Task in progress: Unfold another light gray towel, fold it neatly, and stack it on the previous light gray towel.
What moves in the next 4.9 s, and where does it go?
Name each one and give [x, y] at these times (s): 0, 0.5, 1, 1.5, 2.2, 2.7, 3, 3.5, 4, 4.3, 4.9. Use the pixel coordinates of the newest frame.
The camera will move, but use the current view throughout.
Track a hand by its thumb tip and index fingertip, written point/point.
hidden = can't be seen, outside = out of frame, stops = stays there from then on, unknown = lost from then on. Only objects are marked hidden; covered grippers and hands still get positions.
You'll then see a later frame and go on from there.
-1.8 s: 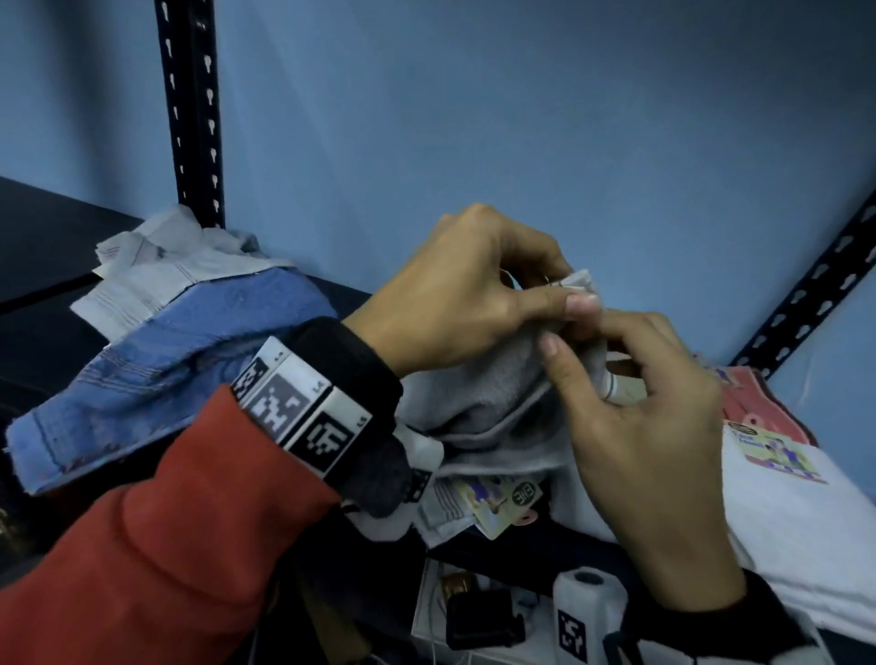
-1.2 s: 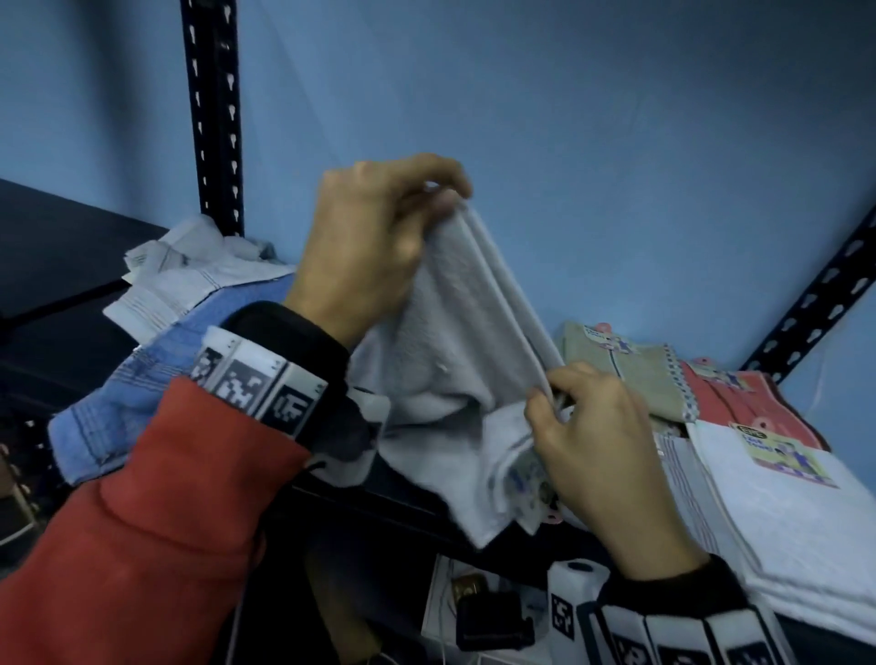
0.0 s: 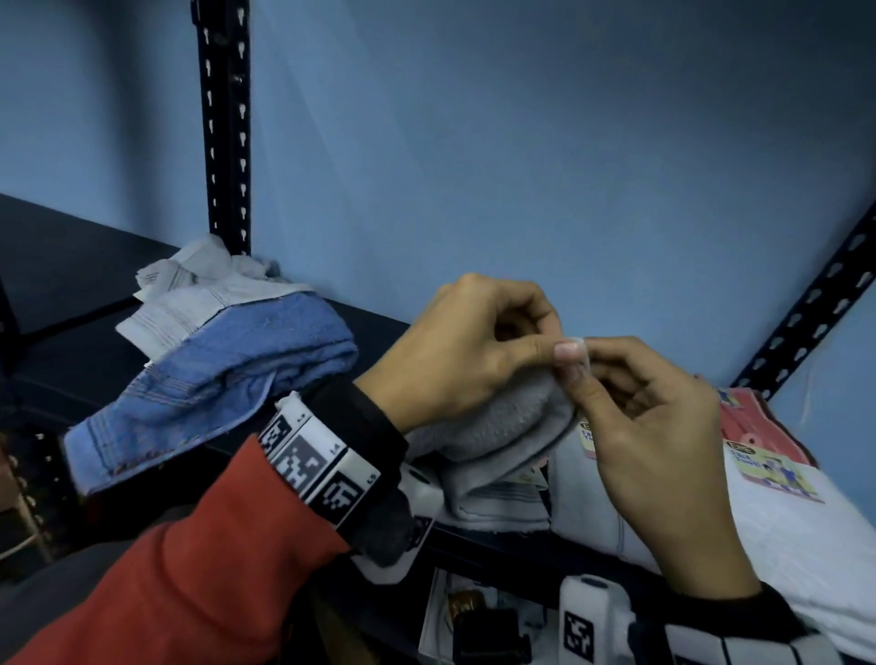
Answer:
light gray striped face towel: [500, 446] [507, 439] [516, 405] [525, 374] [506, 416] [507, 459] [510, 451] [492, 441] [464, 351] [404, 375] [393, 436]
left hand: [577, 350]/[550, 349] [558, 353]/[550, 349] [439, 363]/[402, 361] [400, 263]/[398, 276] [399, 294]/[404, 290] [539, 334]/[550, 332] [553, 357]/[560, 327] [548, 319]/[555, 306] [462, 196]/[463, 206] [309, 186]/[303, 202] [326, 356]/[301, 341]
right hand: [565, 362]/[559, 353] [571, 361]/[562, 351] [729, 330]/[715, 344] [762, 324]/[757, 333] [667, 368]/[672, 385] [542, 374]/[549, 366] [565, 366]/[555, 341] [545, 352]/[554, 340] [464, 438]/[508, 480] [521, 431]/[529, 440] [486, 470]/[499, 413]

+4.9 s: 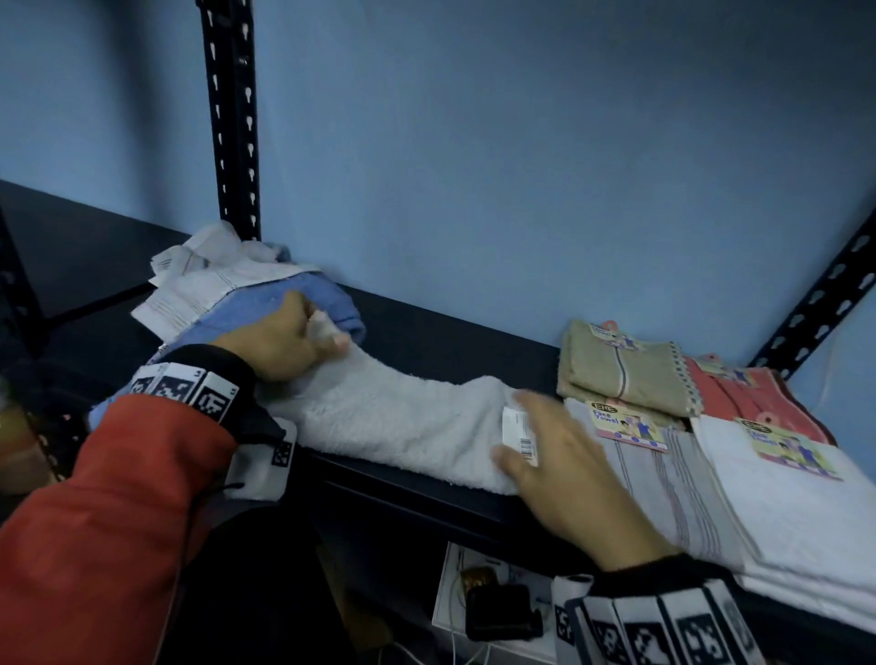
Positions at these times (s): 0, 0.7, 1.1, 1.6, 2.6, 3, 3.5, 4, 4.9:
light gray striped face towel: [404, 415] [377, 395] [407, 417] [409, 419] [389, 423] [430, 417] [456, 407] [458, 410] [462, 413]
left hand: [336, 338]/[312, 323] [467, 439]/[474, 416] [396, 386]/[345, 354] [390, 384]/[348, 346] [309, 399]/[300, 381] [368, 431]/[341, 429] [412, 434]/[380, 433] [392, 430]/[379, 436] [402, 440]/[400, 432]
right hand: [495, 447]/[508, 392] [486, 448]/[480, 420] [483, 439]/[496, 402] [482, 442]/[499, 412] [481, 435]/[486, 429] [485, 430]/[496, 415] [477, 495]/[489, 467] [505, 499]/[516, 493] [471, 527]/[508, 508]

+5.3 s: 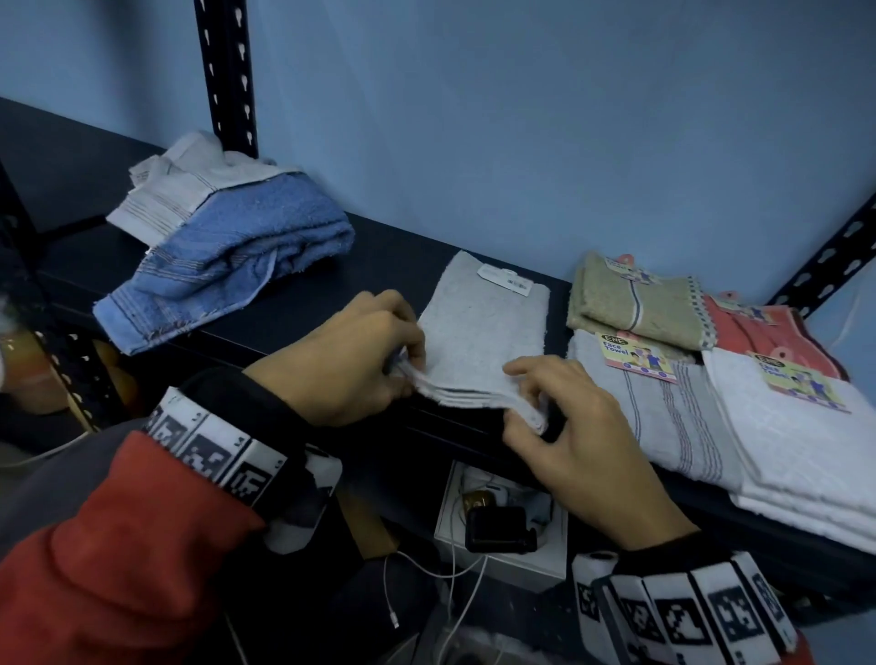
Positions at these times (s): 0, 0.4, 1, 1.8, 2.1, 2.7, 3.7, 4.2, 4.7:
light gray striped face towel: [482, 336] [483, 356] [455, 364] [467, 363] [462, 373] [476, 295] [457, 337] [454, 358] [510, 279]
left hand: [414, 391]/[425, 372] [439, 276]/[429, 250] [411, 306]/[421, 293] [475, 378]/[441, 309] [491, 408]/[460, 317] [422, 250]/[452, 270] [434, 331]/[431, 319] [421, 325]/[395, 328] [524, 243]/[518, 146]
right hand: [509, 419]/[521, 418] [545, 355]/[574, 322] [519, 360]/[513, 335] [503, 353]/[515, 326] [478, 350]/[479, 320] [568, 339]/[550, 309] [449, 355]/[445, 337] [488, 366]/[501, 346] [576, 304]/[560, 283]

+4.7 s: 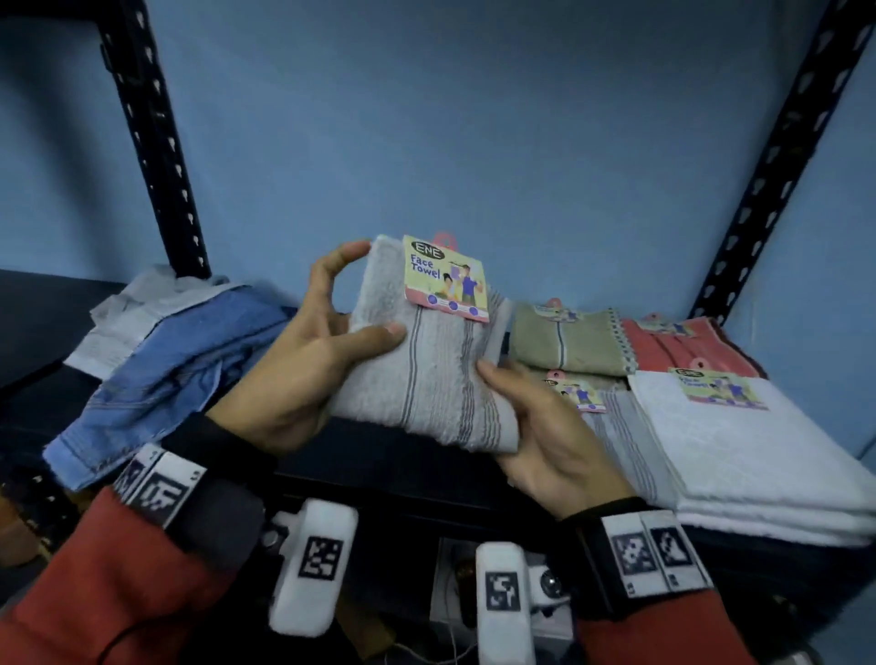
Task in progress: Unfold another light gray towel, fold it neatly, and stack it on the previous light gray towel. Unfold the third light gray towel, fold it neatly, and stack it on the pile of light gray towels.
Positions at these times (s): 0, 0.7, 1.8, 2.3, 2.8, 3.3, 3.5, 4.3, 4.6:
light gray striped face towel: [427, 350] [580, 428] [554, 419] stops
light gray striped face towel: [137, 313] [137, 313] [137, 310] [156, 292] [227, 238] [415, 313] [442, 325] [441, 327] [480, 363]
blue towel: [164, 377] [164, 377] [164, 377] [164, 377] [164, 377] [247, 365] [274, 344] [205, 324] [205, 324]
left hand: [402, 327]/[382, 251] [548, 398]/[541, 366] [217, 324]/[190, 296] [164, 298]/[158, 301] [344, 207]/[351, 203] [397, 352]/[385, 319] [332, 369]/[330, 332] [376, 192]/[384, 193] [341, 187]/[342, 187]
right hand: [475, 365]/[470, 345] [639, 420]/[628, 369] [388, 438]/[405, 421] [387, 433]/[401, 419] [399, 399]/[424, 357] [452, 315]/[452, 322] [498, 275]/[495, 287] [503, 298]/[501, 298] [516, 332]/[535, 323]

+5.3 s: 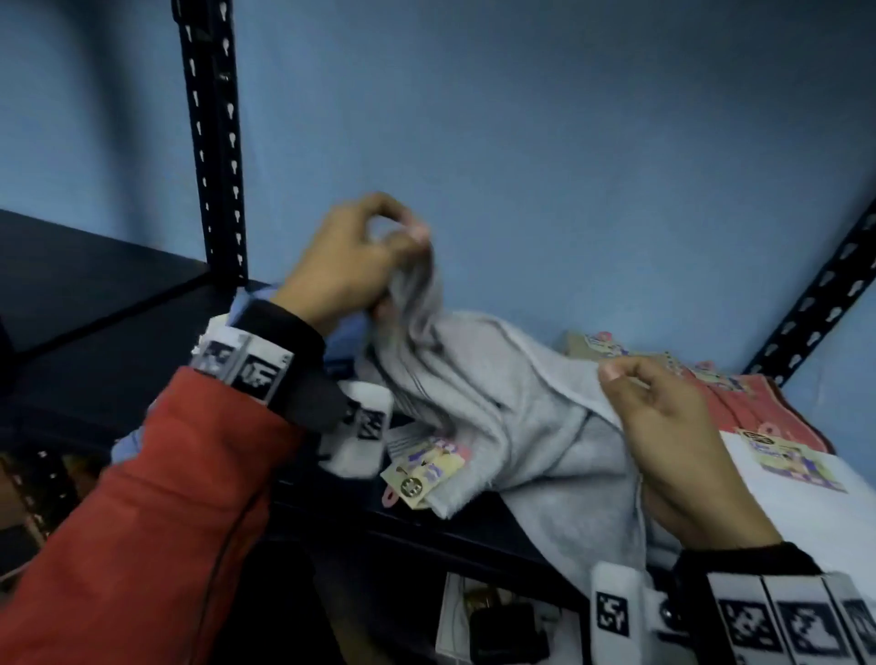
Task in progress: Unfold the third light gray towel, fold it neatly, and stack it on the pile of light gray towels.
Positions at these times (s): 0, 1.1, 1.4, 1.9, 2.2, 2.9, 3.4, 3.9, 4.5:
light gray striped face towel: [513, 411] [496, 349] [485, 444] [562, 460] [584, 469] [565, 441] [524, 407] [521, 400] [495, 383]
left hand: [421, 234]/[418, 234] [352, 252]/[357, 219] [285, 289]/[317, 287] [569, 363]/[551, 318] [595, 377]/[618, 376] [504, 378]/[535, 361] [501, 340]/[482, 303] [575, 317]/[570, 310] [552, 283]/[542, 264]
right hand: [605, 368]/[589, 381] [699, 335]/[657, 331] [735, 341]/[684, 350] [633, 375]/[594, 381] [638, 375]/[644, 386] [701, 337]/[698, 343] [637, 335]/[626, 350] [582, 339]/[609, 314] [530, 379]/[537, 387]

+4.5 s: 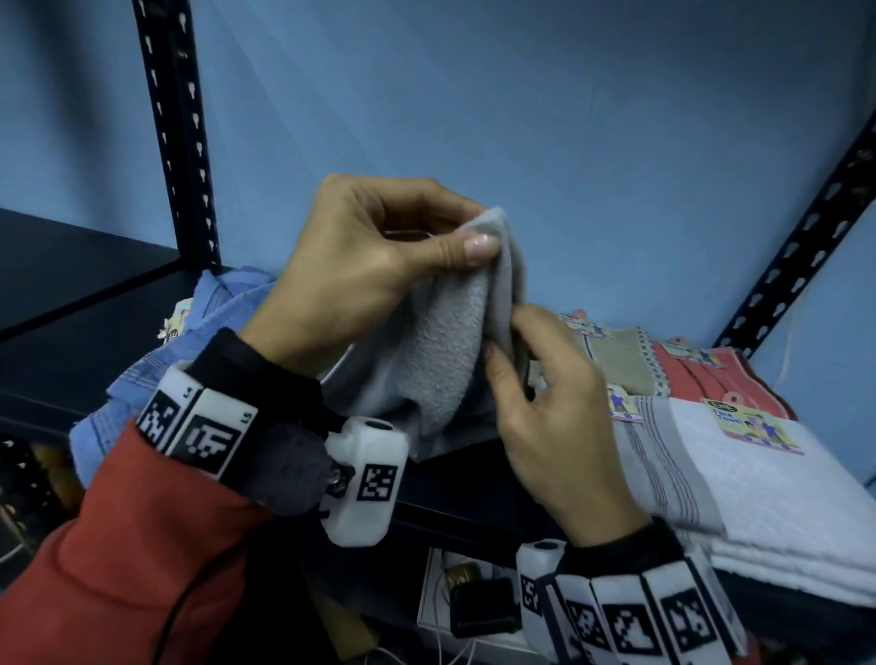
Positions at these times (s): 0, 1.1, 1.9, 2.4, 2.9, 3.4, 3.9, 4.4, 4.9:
light gray striped face towel: [445, 350] [479, 413] [483, 351] [455, 405] [491, 448] [467, 456] [466, 437] [451, 431] [358, 366]
left hand: [494, 246]/[485, 228] [538, 332]/[535, 317] [331, 238]/[335, 259] [376, 271]/[357, 289] [514, 336]/[496, 339] [502, 319]/[504, 333] [502, 302]/[509, 282] [490, 267]/[492, 248] [230, 228]/[240, 233]
right hand: [484, 347]/[488, 354] [544, 319]/[539, 312] [696, 275]/[693, 278] [602, 348]/[613, 346] [516, 336]/[524, 331] [511, 348]/[501, 344] [507, 314]/[516, 298] [476, 323]/[483, 342] [491, 408]/[500, 429]

